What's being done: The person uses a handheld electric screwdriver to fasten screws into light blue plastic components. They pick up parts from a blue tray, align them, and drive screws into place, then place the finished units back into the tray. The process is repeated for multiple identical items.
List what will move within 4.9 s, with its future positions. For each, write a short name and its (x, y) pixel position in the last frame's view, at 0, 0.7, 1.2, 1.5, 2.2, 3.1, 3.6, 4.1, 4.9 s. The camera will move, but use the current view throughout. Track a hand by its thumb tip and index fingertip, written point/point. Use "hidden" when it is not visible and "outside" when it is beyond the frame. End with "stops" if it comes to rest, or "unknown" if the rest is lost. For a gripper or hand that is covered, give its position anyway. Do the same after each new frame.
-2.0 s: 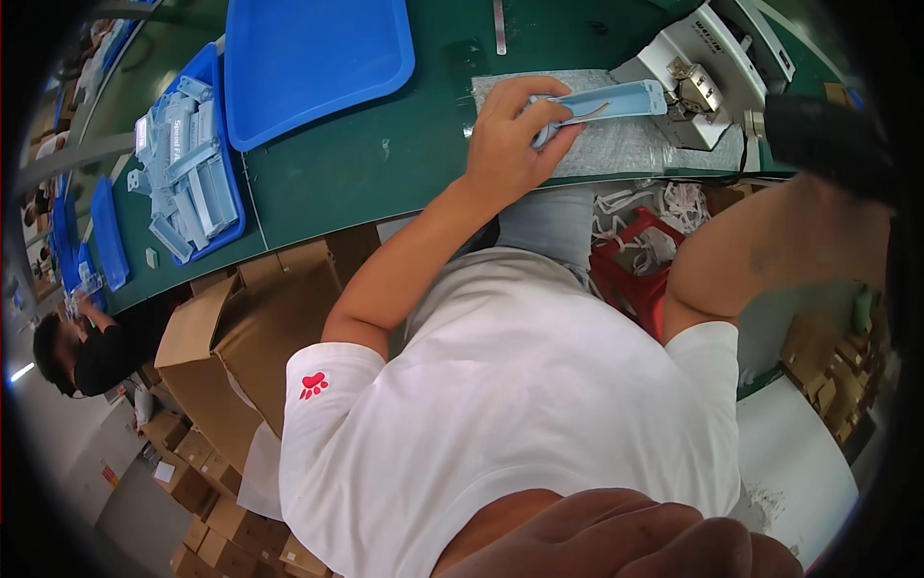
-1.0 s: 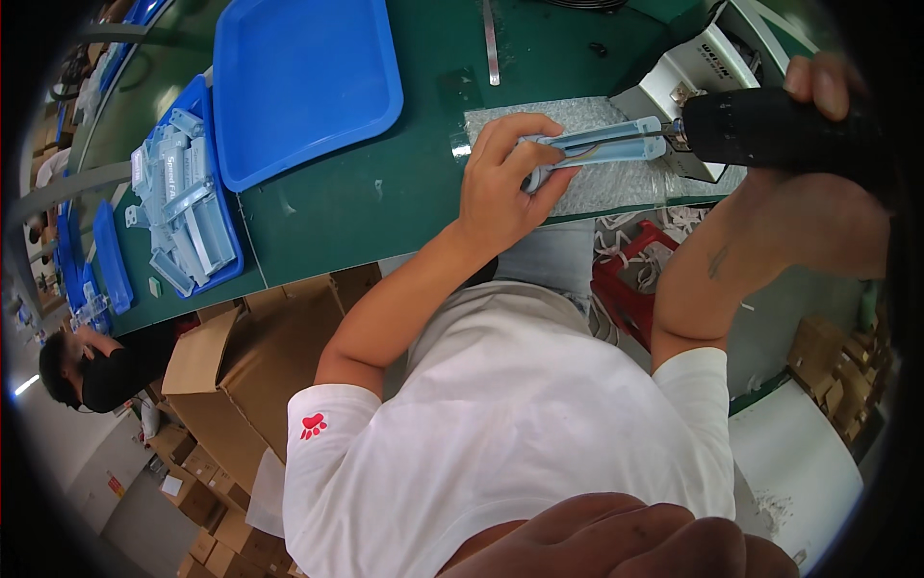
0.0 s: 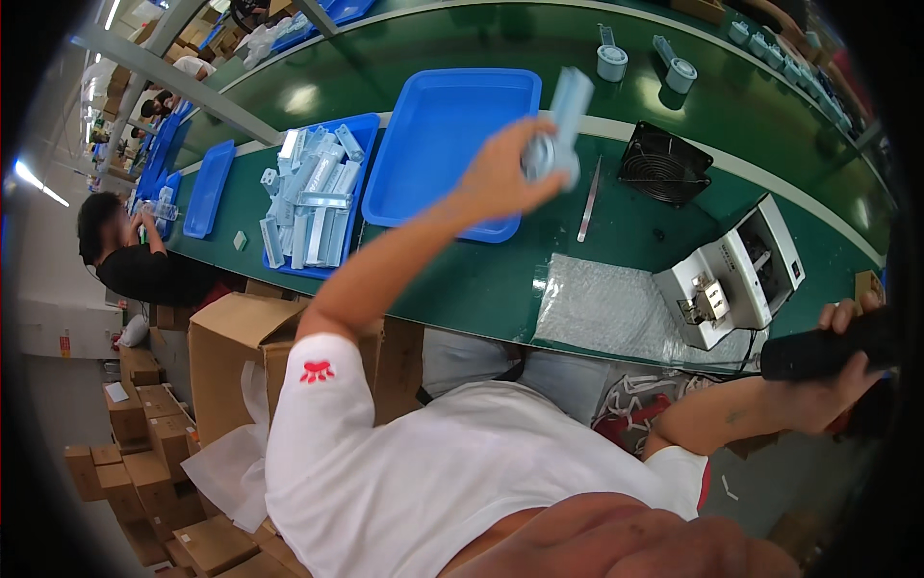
black electric screwdriver: (823, 351) (858, 289) stops
light blue plastic component: (559, 133) (565, 51) (540, 61) stops
left hand: (563, 180)/(552, 131) (591, 86)/(559, 44) (388, 3)/outside (489, 128)/(529, 132) (354, 123)/(392, 96) (502, 250)/(506, 224) (140, 393)/(84, 318) (163, 466)/(83, 435) (187, 503)/(125, 508)
right hand: (862, 370)/(883, 309) (840, 300)/(872, 298) (828, 290)/(870, 323) (693, 272)/(735, 248) (581, 288)/(587, 262) (586, 251)/(586, 221) unknown

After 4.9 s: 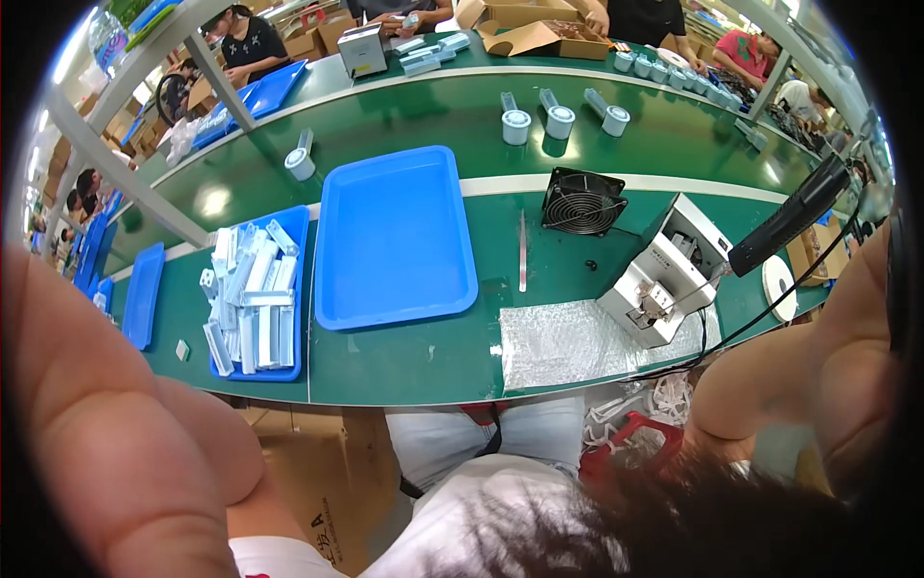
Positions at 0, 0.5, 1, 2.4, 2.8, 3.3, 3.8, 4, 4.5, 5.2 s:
black electric screwdriver: (788, 218) (788, 218) (788, 218) (775, 245) (763, 249) (738, 283) (698, 242) (683, 243) (686, 255) (733, 227)
light blue plastic component: (300, 159) (300, 159) (300, 159) (528, 286) (551, 320) (576, 334) (576, 340) (579, 340) (575, 346) (555, 342)
right hand: (831, 256)/(853, 209) (810, 228)/(828, 184) (749, 208)/(772, 155) (764, 236)/(805, 236) (812, 199)/(814, 173) (836, 286)/(764, 214) (789, 243)/(738, 186) (768, 234)/(713, 185) (771, 256)/(697, 217) (807, 220)/(772, 173)

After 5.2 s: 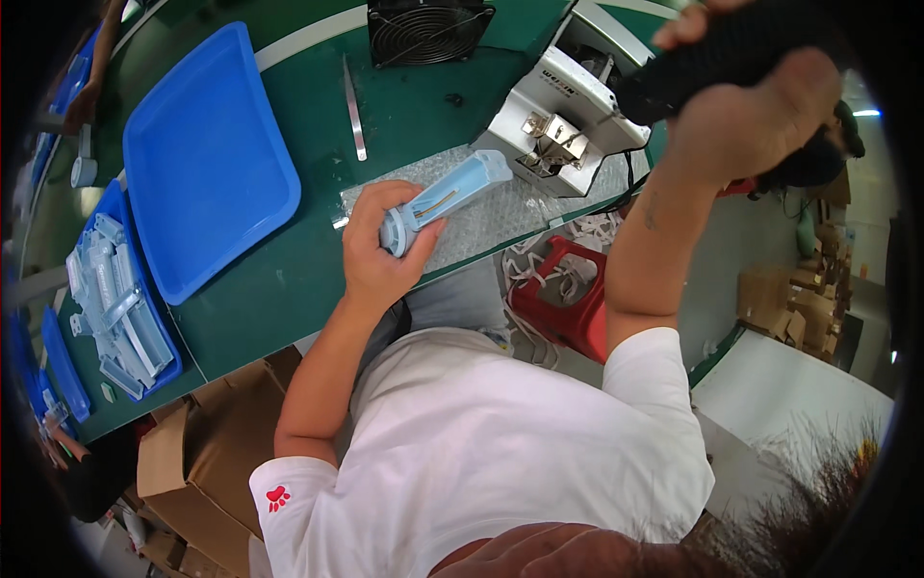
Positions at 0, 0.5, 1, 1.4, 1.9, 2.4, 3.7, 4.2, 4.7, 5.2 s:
black electric screwdriver: (722, 61) (704, 118) (862, 186) (799, 142) (768, 88) (754, 106) (754, 87) (729, 130) (667, 93) (652, 108)
right hand: (847, 109)/(766, 6) (867, 221)/(808, 55) unknown

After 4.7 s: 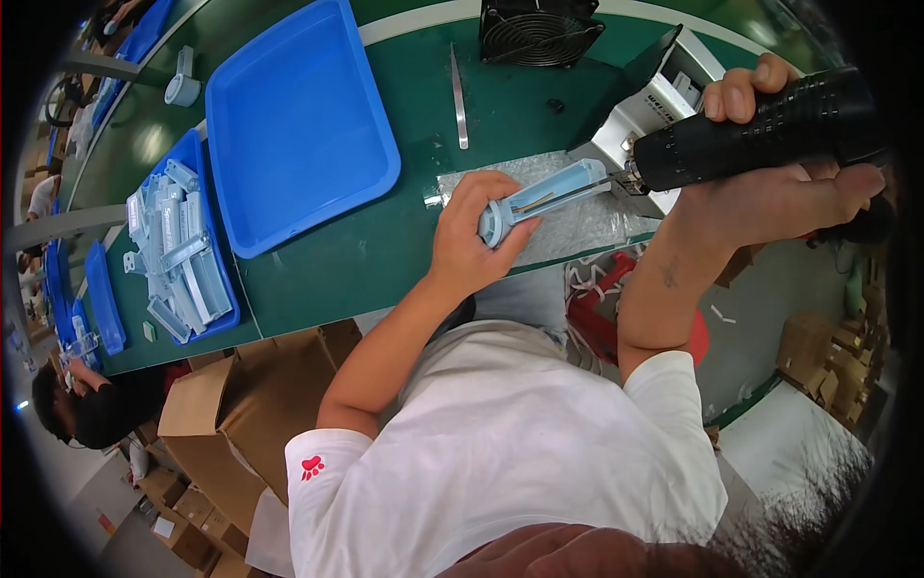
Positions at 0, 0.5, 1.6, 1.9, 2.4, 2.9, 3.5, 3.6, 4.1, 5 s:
black electric screwdriver: (751, 133) (738, 146) (804, 122) (790, 180) (758, 151) (760, 160) (844, 251) (835, 227) (813, 167) (795, 124)
light blue plastic component: (540, 199) (536, 200) (524, 194) (542, 199) (550, 198) (551, 202) (453, 97) outside outside outside
light blue plastic component: (182, 84) (182, 84) (182, 84) (182, 84) (182, 84) (182, 84) (182, 84) (182, 84) (182, 84) (533, 172)
left hand: (528, 221)/(515, 193) (525, 221)/(512, 195) (516, 216)/(503, 192) (527, 220)/(517, 193) (534, 223)/(521, 192) (535, 225)/(521, 195) (432, 141)/(408, 93) (388, 10)/outside outside (526, 201)/(512, 173)
right hand: (875, 218)/(806, 79) (867, 210)/(789, 67) unknown

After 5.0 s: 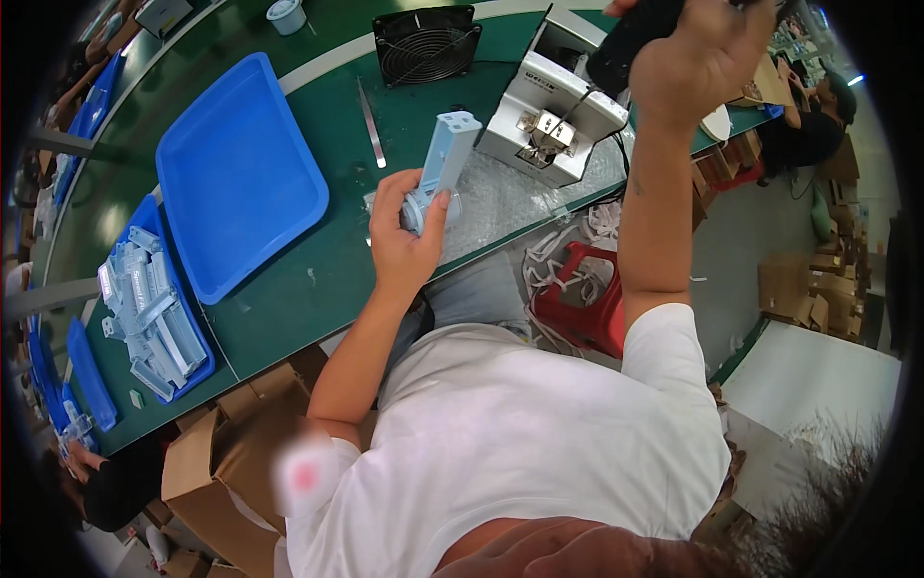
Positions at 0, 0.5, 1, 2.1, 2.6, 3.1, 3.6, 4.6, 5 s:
black electric screwdriver: (642, 36) (670, 91) (616, 67) (619, 82) (648, 105) (660, 49) (651, 88) (660, 110) (644, 38)
light blue plastic component: (440, 171) (475, 192) (476, 192) (473, 188) (470, 188) (458, 189) (476, 192) (477, 193) (461, 190)
left hand: (444, 199)/(426, 178) (469, 212)/(450, 189) (467, 216)/(448, 191) (466, 213)/(447, 190) (461, 211)/(445, 183) (456, 212)/(441, 188) (467, 216)/(451, 190) (464, 214)/(448, 189) (457, 214)/(443, 189)
right hand: outside (818, 140)/outside (775, 94)/outside (768, 131)/(647, 24) (799, 149)/(688, 26) (759, 33)/outside (807, 121)/(710, 7) (803, 183)/(700, 55) (751, 15)/outside

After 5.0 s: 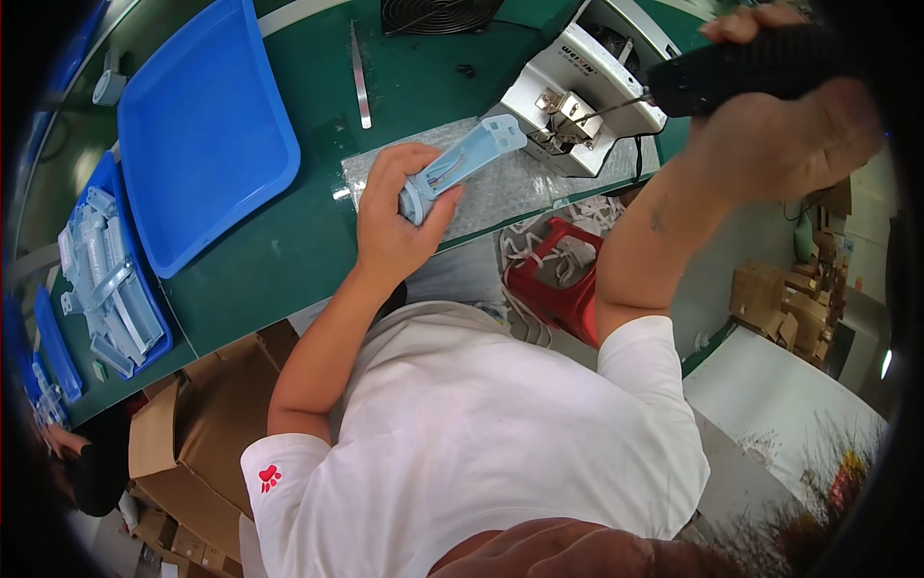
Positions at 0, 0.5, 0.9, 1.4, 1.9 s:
black electric screwdriver: (751, 68) (749, 152) (720, 108) (704, 100) (712, 146)
light blue plastic component: (459, 165) (474, 168) (484, 173) (482, 174) (489, 180)
left hand: (450, 191)/(438, 162) (461, 193)/(446, 161) (469, 197)/(453, 165) stops

